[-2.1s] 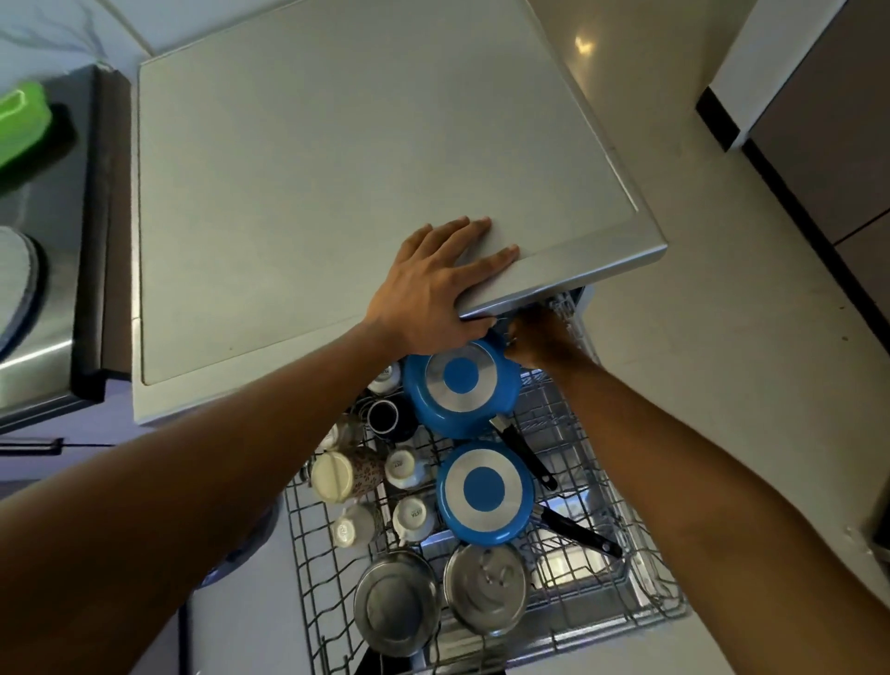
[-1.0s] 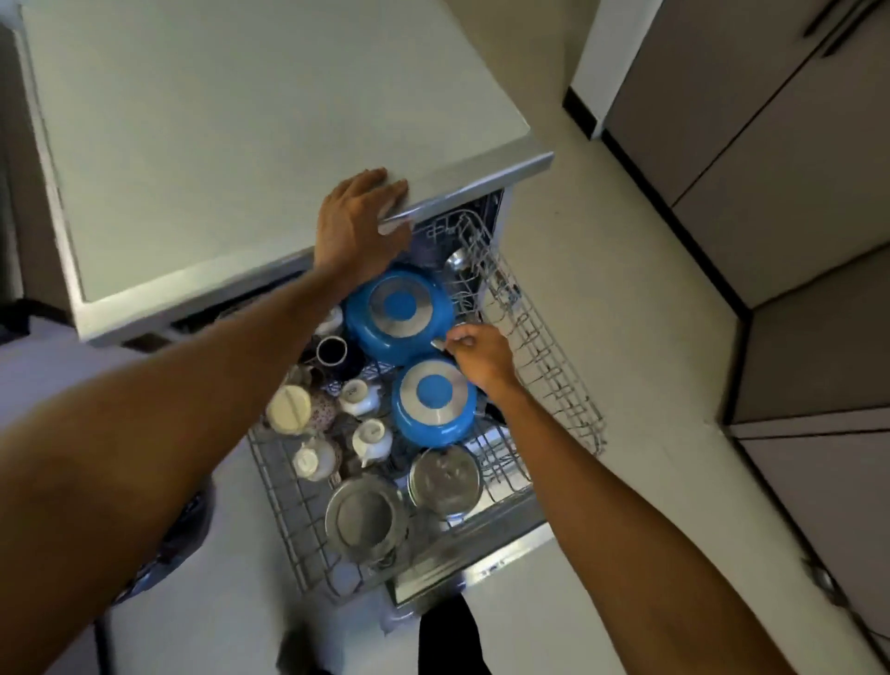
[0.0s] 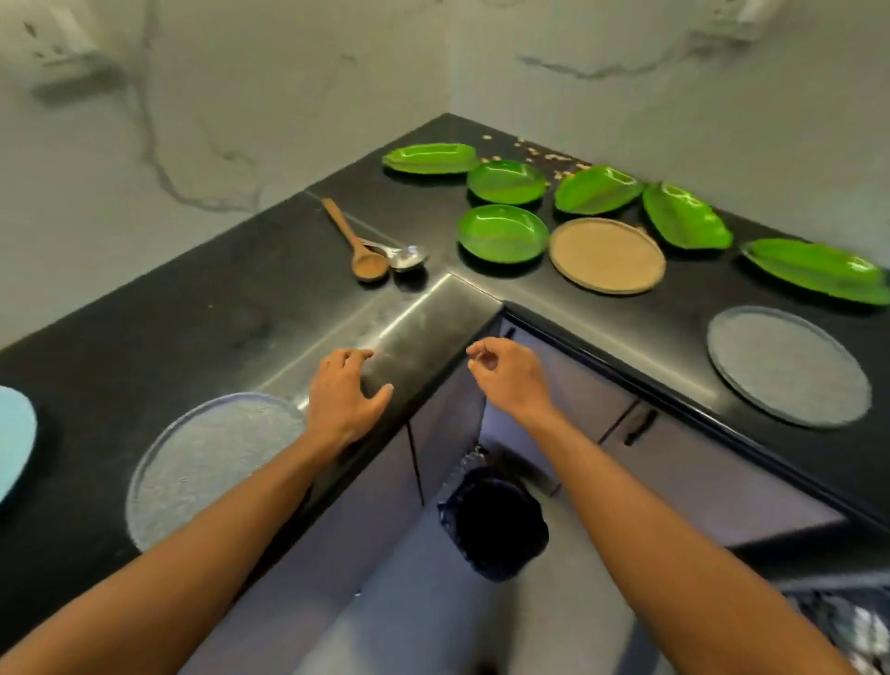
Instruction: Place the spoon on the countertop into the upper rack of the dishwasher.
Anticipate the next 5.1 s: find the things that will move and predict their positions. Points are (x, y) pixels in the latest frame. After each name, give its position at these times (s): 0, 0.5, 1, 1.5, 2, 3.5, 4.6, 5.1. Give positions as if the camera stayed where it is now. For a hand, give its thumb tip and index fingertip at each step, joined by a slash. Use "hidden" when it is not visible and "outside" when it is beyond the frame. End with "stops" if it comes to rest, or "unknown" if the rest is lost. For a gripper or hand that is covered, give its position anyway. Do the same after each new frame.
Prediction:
steel ladle spoon: (400, 256) (400, 256) (409, 246) (540, 372) outside outside outside outside
left hand: (389, 386)/(371, 357) (405, 344)/(343, 292) (404, 342)/(342, 287) (416, 364)/(412, 346) (698, 573)/(713, 574) outside outside outside
right hand: (473, 364)/(467, 356) (392, 274)/(418, 233) (401, 269)/(424, 249) (518, 422)/(550, 372) outside outside outside outside

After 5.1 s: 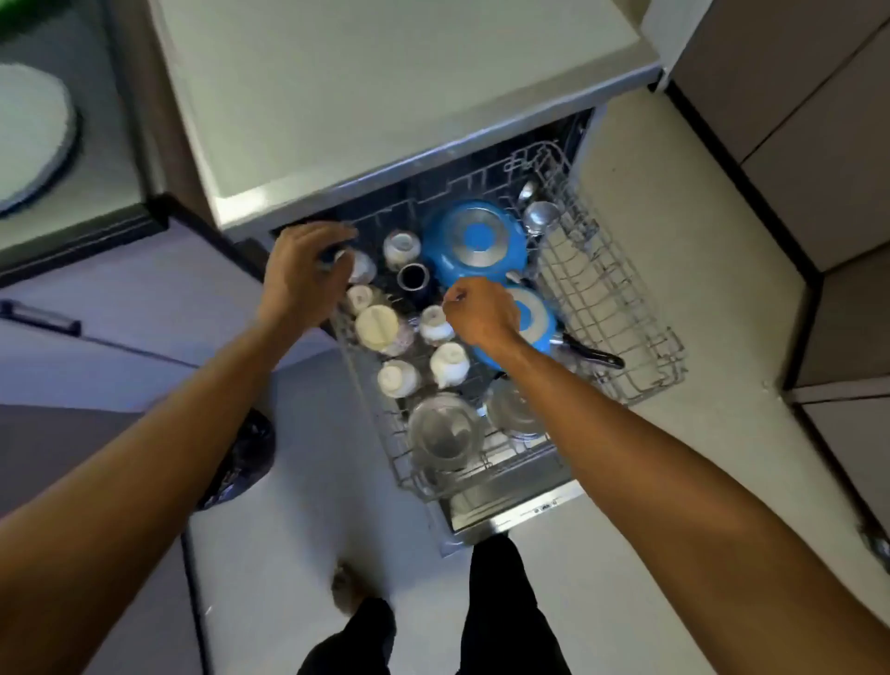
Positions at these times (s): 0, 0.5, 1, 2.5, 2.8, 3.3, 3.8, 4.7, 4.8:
wooden spoon: outside outside outside outside outside outside (518, 344) (614, 243) (601, 236)
left hand: (346, 255)/(352, 238) outside outside outside outside outside (354, 341)/(361, 320) (595, 118)/(613, 51) (601, 113)/(616, 48)
right hand: (456, 302)/(454, 315) outside outside outside outside (100, 436)/(21, 403) (563, 388)/(550, 339) (631, 264)/(625, 239) (617, 254)/(608, 232)

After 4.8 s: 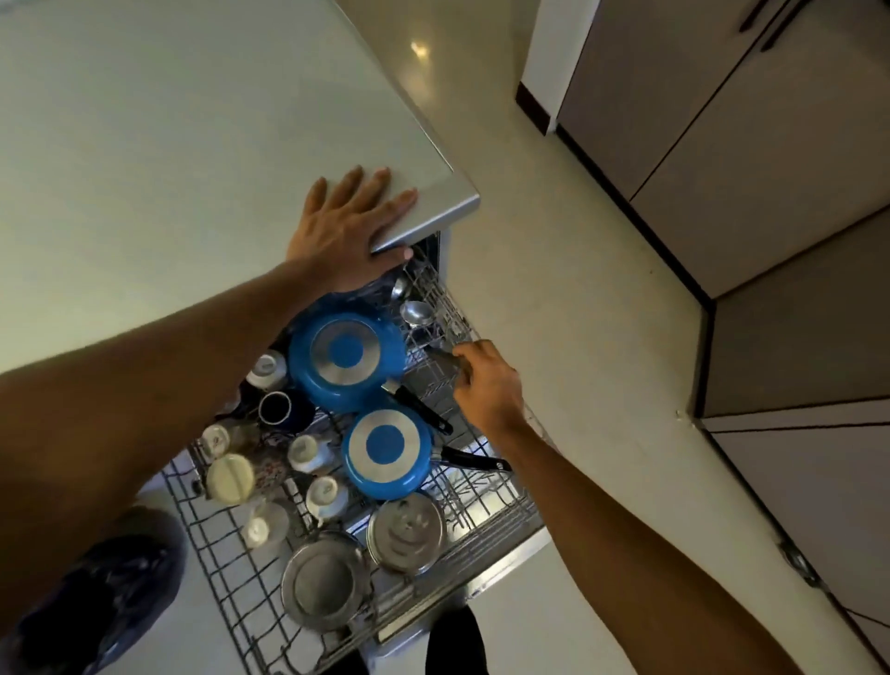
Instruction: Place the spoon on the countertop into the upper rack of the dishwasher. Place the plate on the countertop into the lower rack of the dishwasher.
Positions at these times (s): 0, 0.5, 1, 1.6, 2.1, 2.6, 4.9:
wooden spoon: (448, 359) hidden hidden (429, 352) (429, 352) (429, 352) hidden
upper dishwasher rack: (355, 459) (355, 459) (355, 459) (355, 459) (355, 459) (360, 432) (311, 344)
left hand: (410, 253)/(412, 186) (408, 249)/(406, 187) (408, 247)/(402, 185) (384, 258)/(381, 230) (408, 628)/(402, 573) (422, 598)/(429, 589) (287, 343)/(283, 343)
right hand: (467, 377)/(455, 352) (404, 338)/(409, 336) (422, 358)/(413, 337) (435, 456)/(429, 449) (439, 589)/(440, 577) (446, 583)/(443, 573) (304, 327)/(313, 310)

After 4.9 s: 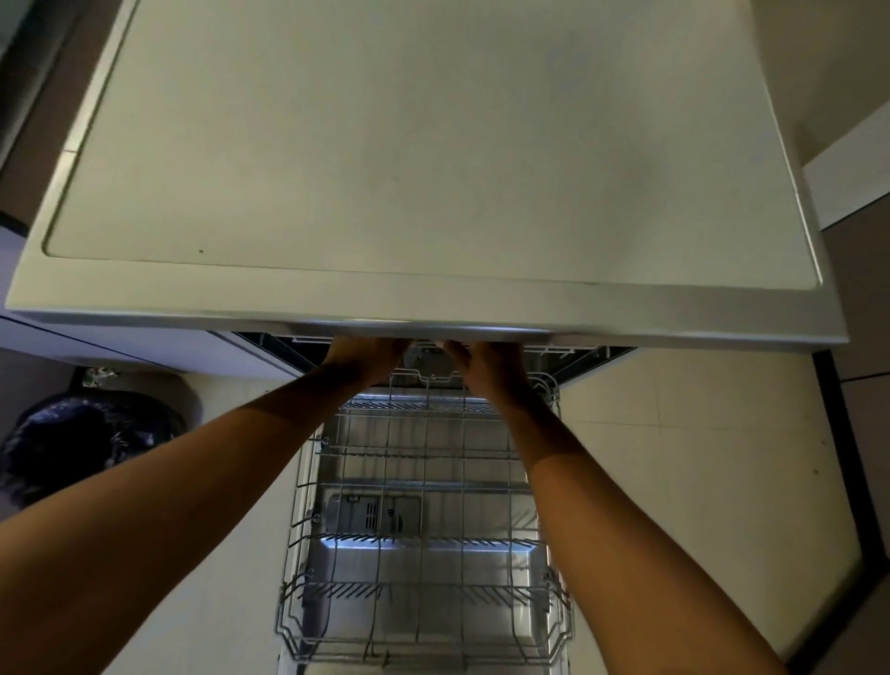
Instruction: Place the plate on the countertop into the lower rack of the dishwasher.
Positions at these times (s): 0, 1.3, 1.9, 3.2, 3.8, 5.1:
upper dishwasher rack: (431, 348) (429, 306) stops
left hand: (415, 341)/(410, 336) outside outside unknown
right hand: (444, 335)/(461, 319) outside outside outside outside outside

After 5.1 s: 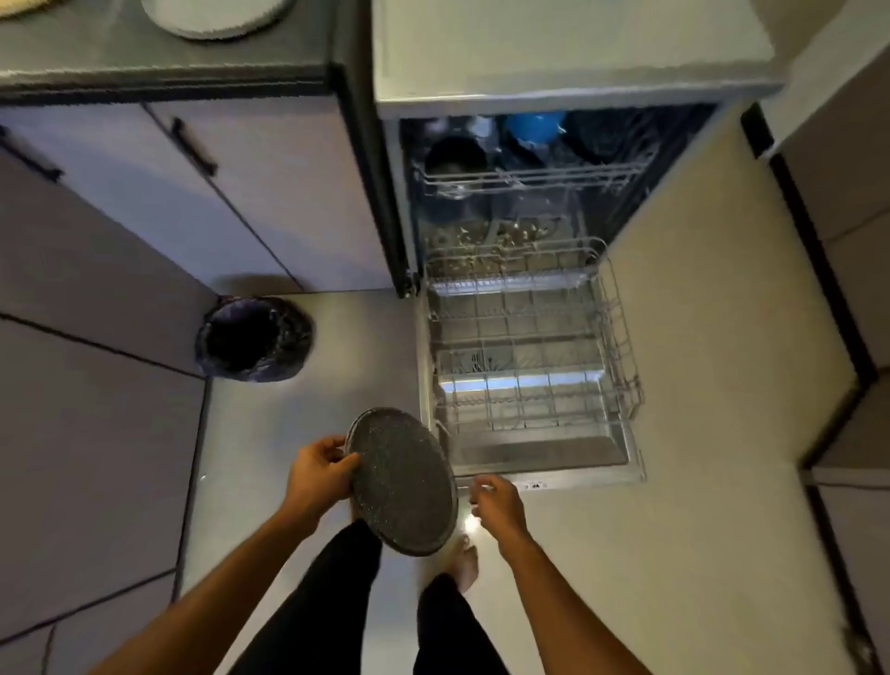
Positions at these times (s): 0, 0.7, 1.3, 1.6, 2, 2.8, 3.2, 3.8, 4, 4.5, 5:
grey speckled plate: (402, 480) (437, 382) (449, 377) (450, 376) (443, 375) (434, 368) stops
left hand: (357, 461)/(357, 449) (429, 368)/(427, 359) (446, 372)/(444, 356) (451, 367)/(446, 359) (437, 368)/(427, 360) (185, 442)/(198, 436) outside outside outside outside outside
right hand: (472, 492)/(465, 491) (530, 404)/(552, 428) (526, 419)/(550, 424) (524, 422)/(553, 423) (514, 411)/(535, 427) (350, 462)/(353, 465) outside outside outside outside outside

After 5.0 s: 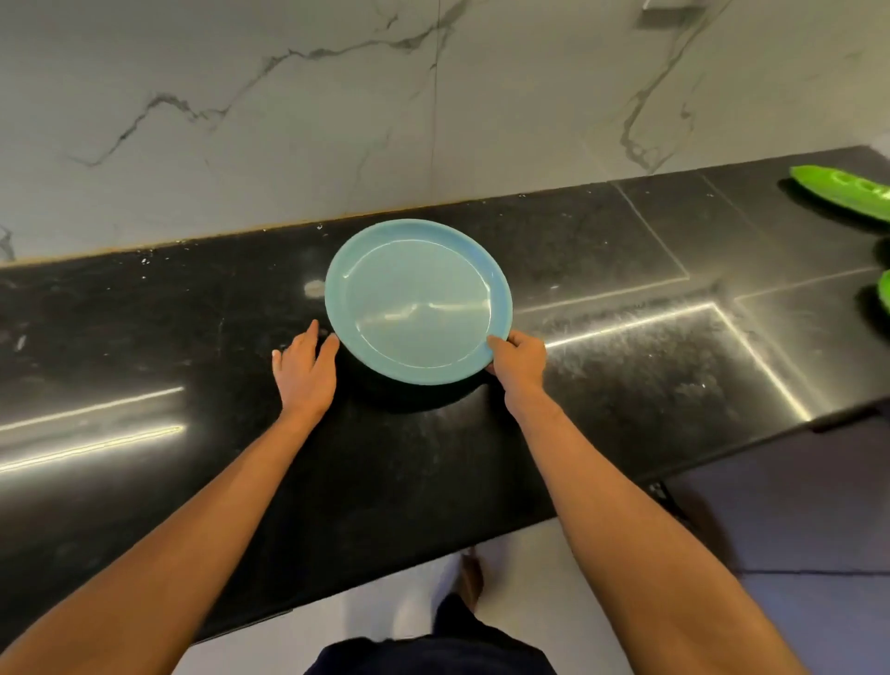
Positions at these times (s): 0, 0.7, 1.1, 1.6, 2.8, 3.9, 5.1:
light blue plate: (419, 302) (633, 640) outside outside outside outside outside
left hand: (335, 333)/(321, 323) (548, 591)/(562, 579) outside outside outside outside outside
right hand: (490, 346)/(489, 353) outside outside outside outside outside outside

